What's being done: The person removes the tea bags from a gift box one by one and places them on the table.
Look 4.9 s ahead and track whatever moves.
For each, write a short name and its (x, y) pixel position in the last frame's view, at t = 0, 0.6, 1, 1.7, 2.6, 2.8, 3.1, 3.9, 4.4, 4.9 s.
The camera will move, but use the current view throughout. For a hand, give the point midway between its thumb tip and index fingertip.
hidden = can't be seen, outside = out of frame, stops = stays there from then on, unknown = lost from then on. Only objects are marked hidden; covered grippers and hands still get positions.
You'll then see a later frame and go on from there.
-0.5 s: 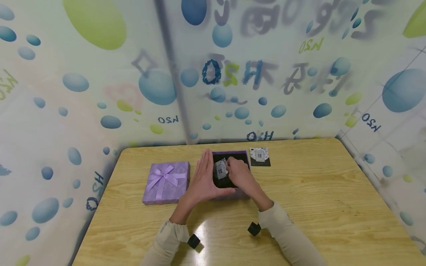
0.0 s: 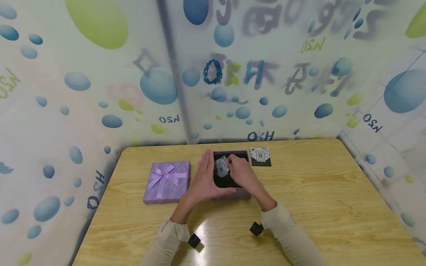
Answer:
white and black tea bag: (223, 169) (224, 167) (225, 165) (228, 162) (242, 156) (247, 154) (250, 152) (256, 149) (262, 148) (268, 148)
right hand: (223, 163) (225, 163) (228, 161) (233, 157) (245, 150) (249, 149) (254, 147) (261, 146) (267, 144) (272, 144)

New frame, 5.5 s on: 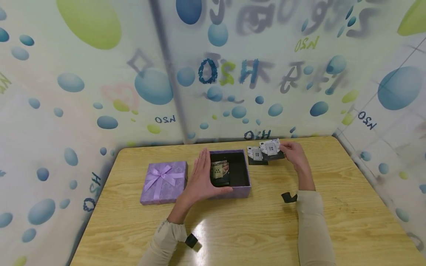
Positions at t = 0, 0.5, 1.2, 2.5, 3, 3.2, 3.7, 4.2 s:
white and black tea bag: (272, 149) (276, 151) (279, 154) stops
right hand: (276, 146) (282, 147) (284, 151) (273, 145) (256, 146) (251, 148) (237, 151) (226, 157)

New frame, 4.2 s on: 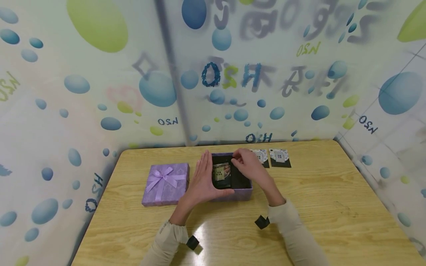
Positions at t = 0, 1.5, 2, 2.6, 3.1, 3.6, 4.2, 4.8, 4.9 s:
right hand: (228, 159) (222, 180) (221, 175) (220, 173) (221, 171) (223, 171) (222, 175) (221, 168) (221, 167)

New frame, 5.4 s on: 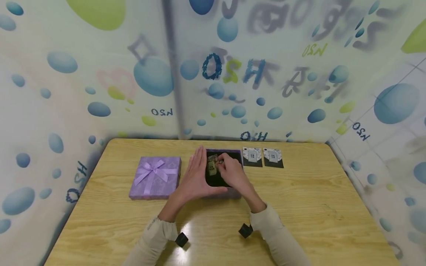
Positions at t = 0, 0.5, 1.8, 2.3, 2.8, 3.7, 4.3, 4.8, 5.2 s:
dark tea bag with pale green label: (214, 167) (218, 162) (251, 156) (279, 145) (292, 149) (299, 158) stops
right hand: (214, 162) (219, 158) (249, 152) (276, 144) (290, 145) (303, 158) (301, 155) (290, 151) (276, 148)

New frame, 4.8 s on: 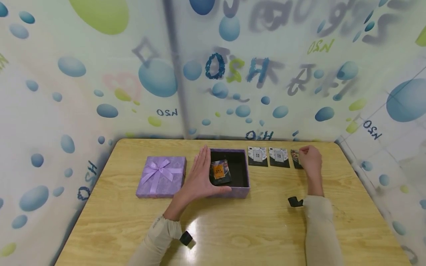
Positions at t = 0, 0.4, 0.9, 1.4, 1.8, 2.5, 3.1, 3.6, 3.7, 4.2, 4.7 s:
right hand: (297, 151) (282, 148) (261, 148) (244, 154) (237, 155) (219, 172) (218, 176) (220, 170) (219, 171) stops

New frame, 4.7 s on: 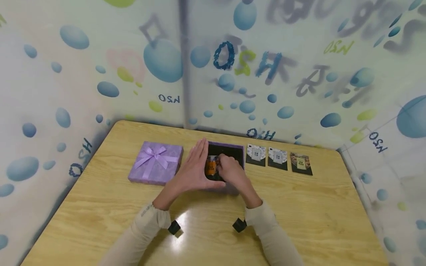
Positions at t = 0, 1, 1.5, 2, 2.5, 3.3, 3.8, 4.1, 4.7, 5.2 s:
dark tea bag with orange label: (212, 167) (241, 159) (247, 160) (258, 162) (261, 171) (259, 180) stops
right hand: (213, 165) (247, 157) (253, 157) (265, 160) (266, 166) (263, 177) (262, 181) (262, 182) (260, 162) (253, 155)

